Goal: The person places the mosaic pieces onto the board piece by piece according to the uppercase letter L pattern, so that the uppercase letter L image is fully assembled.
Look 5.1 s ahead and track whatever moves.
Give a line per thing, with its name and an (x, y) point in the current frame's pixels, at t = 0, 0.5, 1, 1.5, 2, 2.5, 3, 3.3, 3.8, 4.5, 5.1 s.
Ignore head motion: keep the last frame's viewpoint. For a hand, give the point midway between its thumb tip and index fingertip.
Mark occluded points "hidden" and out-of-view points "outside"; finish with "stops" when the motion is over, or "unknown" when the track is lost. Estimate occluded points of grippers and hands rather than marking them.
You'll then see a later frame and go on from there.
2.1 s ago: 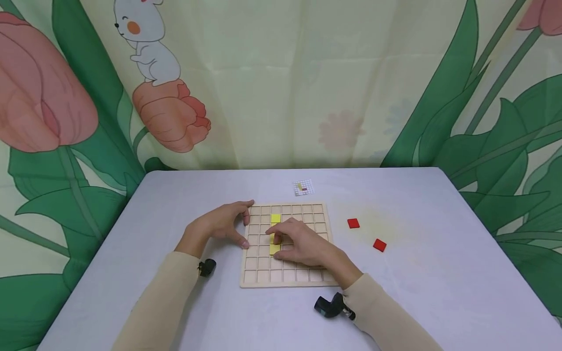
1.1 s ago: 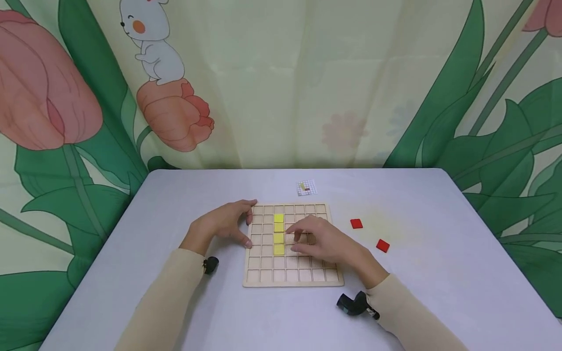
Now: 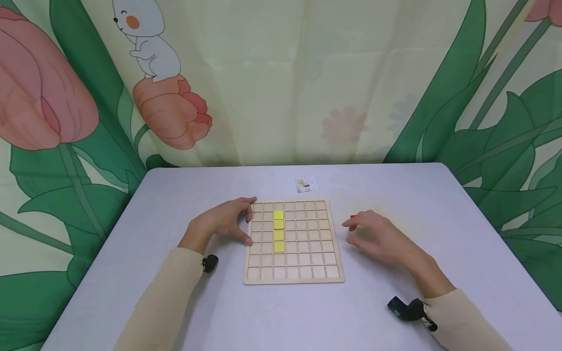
red square mosaic tile: (383, 241) (383, 241) (383, 241) (383, 241) (383, 241) (381, 238) (373, 234) (365, 233) (353, 224) (334, 224) (319, 226)
right hand: (351, 236) (367, 239) (378, 234) (388, 236) (393, 235) (384, 235) (376, 232) (368, 230) (356, 222) (337, 222) (321, 223)

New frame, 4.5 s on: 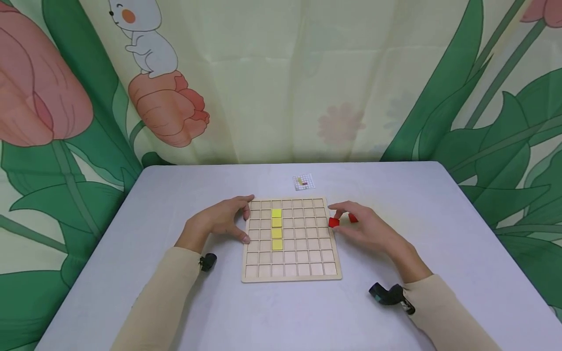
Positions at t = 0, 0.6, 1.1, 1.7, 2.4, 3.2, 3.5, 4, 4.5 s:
red square mosaic tile: (334, 222) (318, 224) (313, 224) (301, 229) (291, 238) (289, 242) stops
right hand: (336, 220) (320, 221) (313, 222) (301, 227) (290, 234) (287, 242) (290, 245) (302, 240) (322, 230)

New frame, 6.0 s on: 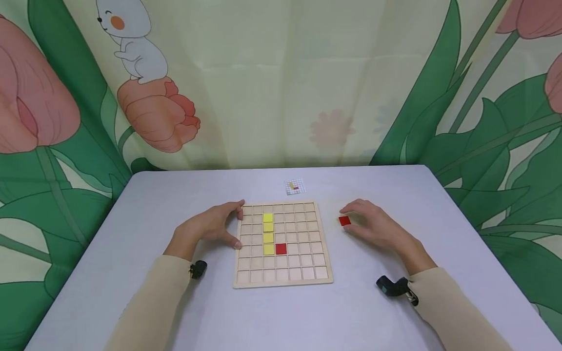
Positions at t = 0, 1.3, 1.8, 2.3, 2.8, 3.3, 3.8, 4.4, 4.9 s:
red square mosaic tile: (344, 220) (343, 223) (336, 225) (328, 228) (319, 230) (312, 233) (307, 235) (298, 239) (294, 244)
right hand: (349, 222) (345, 222) (338, 224) (330, 227) (322, 230) (313, 233) (308, 235) (300, 239) (294, 242)

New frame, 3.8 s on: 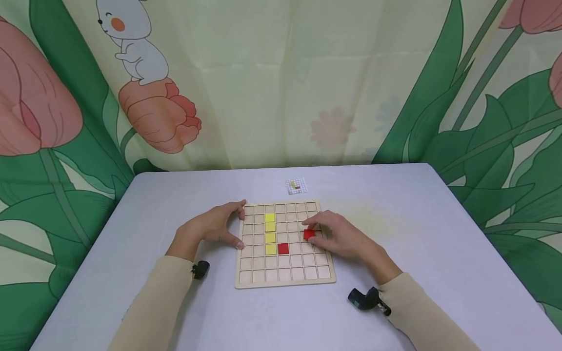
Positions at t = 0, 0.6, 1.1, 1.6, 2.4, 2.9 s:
red square mosaic tile: (309, 235) (300, 239) (296, 243) (294, 246) stops
right hand: (310, 234) (301, 238) (295, 242) (293, 244) (301, 246) (317, 246)

